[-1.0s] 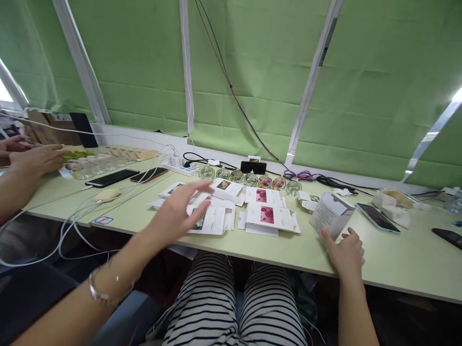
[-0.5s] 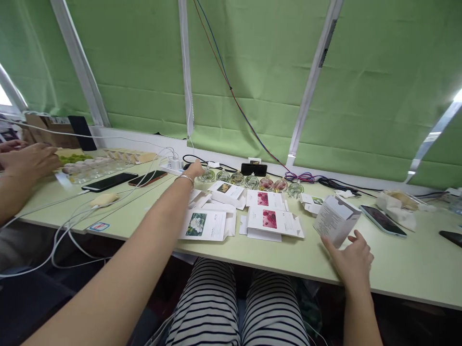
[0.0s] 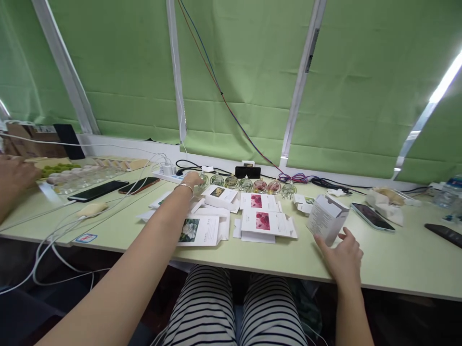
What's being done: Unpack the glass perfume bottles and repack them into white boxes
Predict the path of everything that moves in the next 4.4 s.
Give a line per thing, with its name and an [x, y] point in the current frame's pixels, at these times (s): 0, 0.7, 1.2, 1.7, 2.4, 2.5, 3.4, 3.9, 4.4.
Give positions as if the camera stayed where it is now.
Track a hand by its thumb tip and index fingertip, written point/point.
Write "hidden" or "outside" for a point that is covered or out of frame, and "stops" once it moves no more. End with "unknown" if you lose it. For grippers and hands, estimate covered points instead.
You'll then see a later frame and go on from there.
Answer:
round glass perfume bottle: [200, 180] [220, 172] [261, 254] [257, 252] [260, 251] [260, 251] [259, 251] [256, 246] [256, 241]
left hand: [204, 178]/[202, 176] [212, 179]/[207, 178] [250, 251]/[253, 239] [207, 180]/[206, 178] [244, 204]/[249, 204] [257, 225]/[265, 230] [253, 232]/[273, 224] [200, 170]/[203, 164] [199, 185]/[198, 182]
right hand: [317, 233]/[346, 228] [320, 243]/[327, 236] [258, 260]/[257, 252] [255, 259]/[256, 251] [256, 257]/[256, 249] [256, 258]/[256, 249] [258, 257]/[266, 226] [257, 253]/[256, 222] [255, 249]/[254, 223]

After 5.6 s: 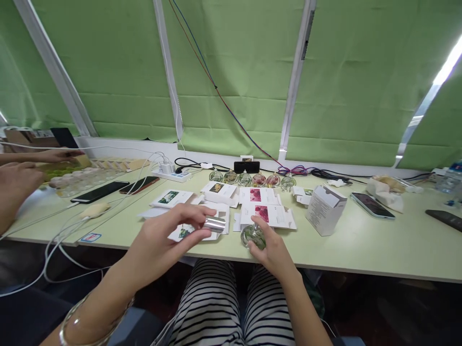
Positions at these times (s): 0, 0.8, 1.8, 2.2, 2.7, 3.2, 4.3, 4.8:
round glass perfume bottle: [253, 237] [254, 237] [255, 241] [240, 240] [234, 239] [247, 208] hidden hidden
white perfume box with printed text: [326, 210] [326, 210] [327, 210] [298, 228] [263, 243] [254, 239] [256, 236] [258, 237]
silver perfume cap: [214, 224] [250, 220] [253, 227] [236, 224] [224, 203] [235, 186] hidden hidden
left hand: [206, 230]/[202, 224] [252, 221]/[257, 217] [258, 244]/[258, 221] [241, 242]/[237, 219] [237, 230]/[227, 194] [251, 201]/[233, 180] [255, 221]/[257, 223] [252, 247]/[261, 234]
right hand: [254, 242]/[251, 219] [253, 242]/[261, 211] [320, 213]/[345, 208] [296, 241]/[306, 223] [260, 249]/[258, 229] [259, 249]/[257, 228] [258, 244]/[258, 225] [258, 244]/[259, 225]

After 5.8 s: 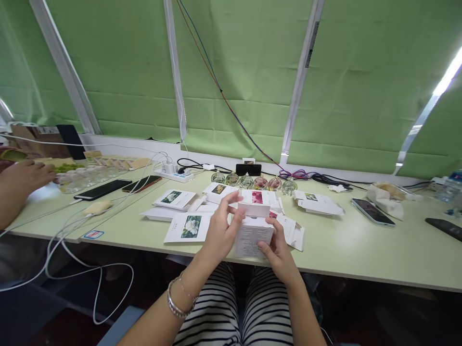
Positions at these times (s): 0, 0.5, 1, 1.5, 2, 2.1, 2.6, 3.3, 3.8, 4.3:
white perfume box with printed text: [253, 237] [254, 237] [248, 238] [251, 237] [253, 238] [253, 238] [254, 238] [252, 237] [253, 237] [255, 249]
left hand: [242, 211]/[240, 197] [241, 218]/[242, 214] [232, 225]/[231, 217] [238, 223]/[240, 216] [238, 224]/[244, 221] [238, 224]/[244, 222] [239, 223]/[247, 223] [238, 220]/[241, 213] [242, 228]/[246, 224] [254, 246]/[251, 230]
right hand: [262, 242]/[265, 221] [263, 242]/[270, 219] [269, 221]/[260, 220] [271, 221]/[263, 222] [272, 221]/[262, 224] [272, 221]/[263, 224] [270, 220]/[262, 224] [268, 220]/[264, 223] [269, 220]/[264, 225] [268, 237]/[261, 229]

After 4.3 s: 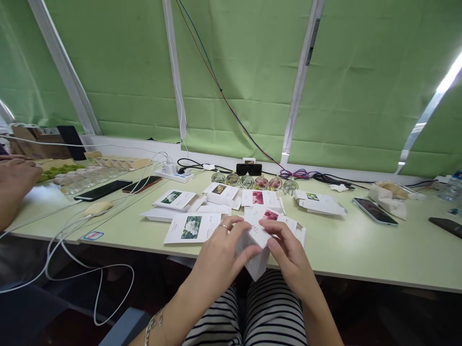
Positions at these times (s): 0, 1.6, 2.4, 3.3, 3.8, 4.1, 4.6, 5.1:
white perfume box with printed text: [256, 250] [198, 175] stops
white carton with green floral picture: [175, 199] [175, 199] [175, 199] [175, 199] [191, 199] [199, 200] [258, 209] [277, 251]
flat white carton with pink flower picture: [279, 224] [279, 224] [279, 224] [279, 224] [279, 224] [277, 222] [277, 214] [276, 213]
left hand: [254, 247]/[251, 230] [203, 174]/[200, 170] [214, 171]/[212, 167] [219, 176]/[216, 173] [181, 206]/[193, 192] unknown
right hand: [269, 238]/[261, 230] [278, 257]/[272, 257] [276, 254]/[270, 255] [278, 255]/[271, 256] [277, 256]/[271, 257] [276, 242]/[270, 236] [276, 234]/[271, 230] [297, 247]/[293, 238]

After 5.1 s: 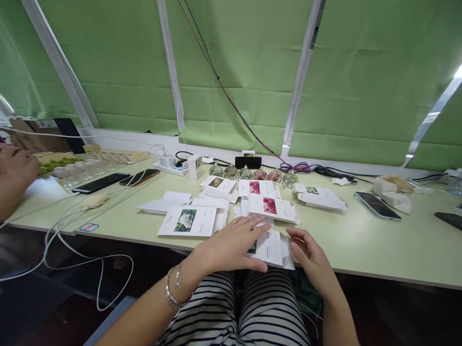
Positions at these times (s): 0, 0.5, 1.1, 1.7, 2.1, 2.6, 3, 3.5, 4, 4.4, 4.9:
white carton with green floral picture: [264, 248] [256, 245] [251, 236] [247, 236] [246, 236] [248, 236] [247, 239] stops
flat white carton with white flower picture: [190, 220] [190, 220] [190, 220] [187, 220] [192, 205] stops
left hand: [267, 271]/[270, 227] [244, 257]/[249, 230] [236, 245]/[243, 231] [191, 237]/[195, 232] [195, 218]/[206, 213] [235, 249]/[239, 223] [235, 257]/[238, 224] [234, 258]/[238, 223] [234, 260]/[239, 225] stops
right hand: [292, 242]/[288, 232] [275, 259]/[275, 230] [270, 256]/[272, 226] [270, 257]/[273, 227] [271, 252]/[274, 227] [271, 253]/[272, 228] [273, 247]/[271, 231] [274, 259]/[273, 226] [267, 257]/[266, 229] [273, 252]/[271, 237] [266, 259]/[264, 229]

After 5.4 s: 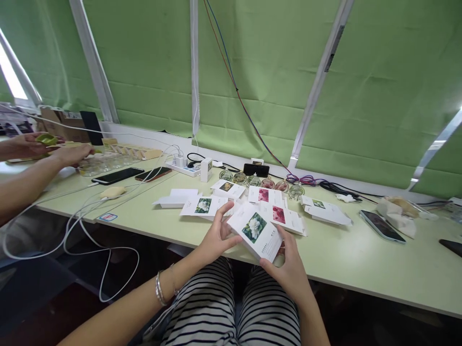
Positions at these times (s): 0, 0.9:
white carton with green floral picture: [255, 231] [279, 229]
left hand: [243, 239]/[233, 203] [239, 226]/[239, 206]
right hand: [263, 257]/[277, 226] [278, 241]/[293, 225]

